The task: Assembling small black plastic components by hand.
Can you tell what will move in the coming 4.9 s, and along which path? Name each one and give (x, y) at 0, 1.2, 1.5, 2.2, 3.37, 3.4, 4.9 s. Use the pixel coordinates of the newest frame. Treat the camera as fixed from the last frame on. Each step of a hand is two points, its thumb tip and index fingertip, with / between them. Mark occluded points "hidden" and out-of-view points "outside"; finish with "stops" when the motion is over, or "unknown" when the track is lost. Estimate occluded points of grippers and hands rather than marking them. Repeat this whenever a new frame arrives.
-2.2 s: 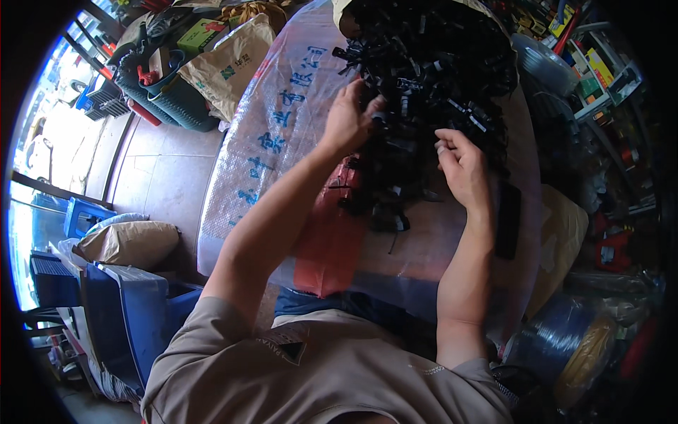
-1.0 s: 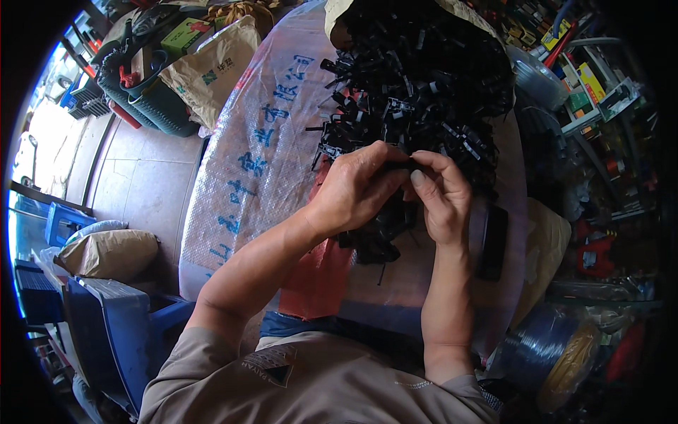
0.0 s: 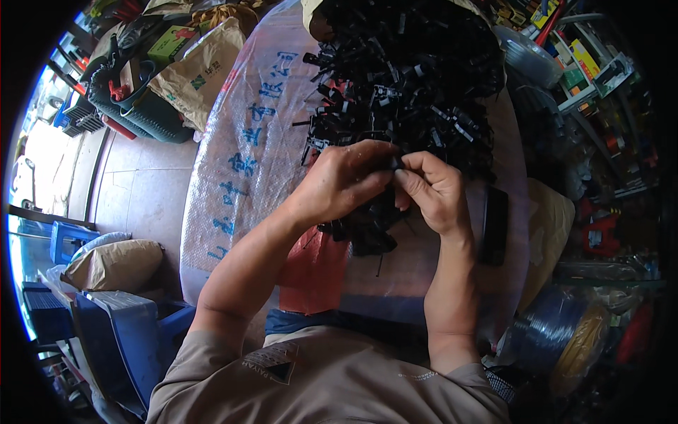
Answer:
handful of small black plastic parts: hidden hidden (335, 106) hidden (376, 171) (375, 171) (364, 162)
black plastic component with stem: (396, 163) (429, 125) (421, 129) (396, 153) (397, 165) (396, 166) (408, 165)
left hand: (388, 175)/(392, 151) (354, 129)/(363, 124) (332, 116)/(337, 105) (392, 167)/(380, 149) (389, 177)/(395, 155) (388, 179)/(395, 155) (395, 179)/(396, 137)
right hand: (398, 171)/(397, 170) (442, 129)/(443, 119) (428, 135)/(428, 120) (412, 149)/(400, 137) (402, 174)/(399, 170) (402, 176)/(399, 172) (425, 150)/(423, 160)

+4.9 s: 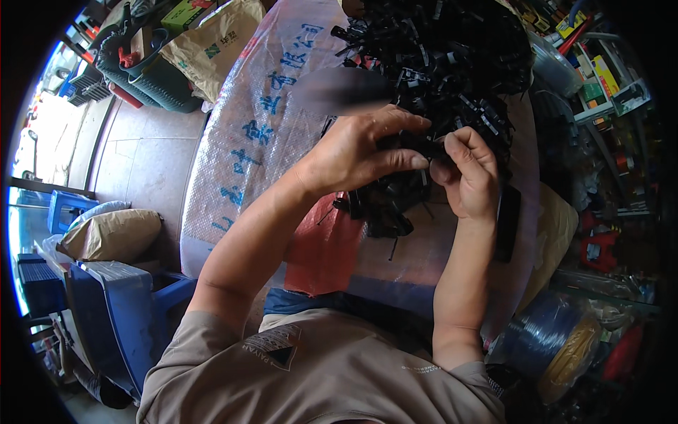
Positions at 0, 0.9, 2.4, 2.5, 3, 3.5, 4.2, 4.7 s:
handful of small black plastic parts: (390, 141) hidden (331, 101) (328, 99) (387, 129) (395, 137) (381, 119) (413, 119)
black plastic component with stem: (434, 149) (423, 137) hidden hidden hidden hidden hidden hidden
black plastic component with stem: hidden hidden (346, 190) (382, 155) (432, 134) (428, 133) (448, 130) (431, 154)
left hand: (421, 162)/(425, 120) (413, 145)/(411, 142) (330, 72)/(345, 66) (327, 74)/(339, 65) (423, 149)/(417, 120) (421, 143)/(422, 122) (407, 135)/(404, 103) (405, 126)/(410, 129)
right hand: (452, 137)/(448, 147) (431, 142)/(426, 131) (359, 193)/(363, 182) (397, 162)/(394, 152) (457, 130)/(448, 120) (438, 141)/(434, 125) (465, 138)/(462, 121) (443, 153)/(442, 137)

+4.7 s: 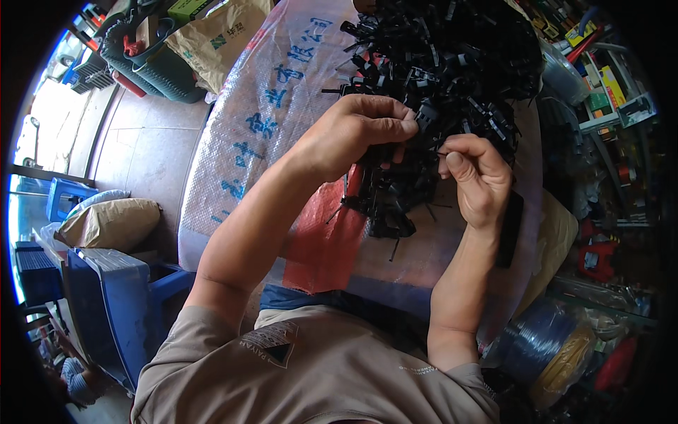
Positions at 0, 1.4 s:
handful of small black plastic parts: (422, 118) (177, 76)
left hand: (413, 124)/(418, 128) (180, 48)/(184, 44)
right hand: (450, 154)/(449, 138) (401, 170)/(396, 153)

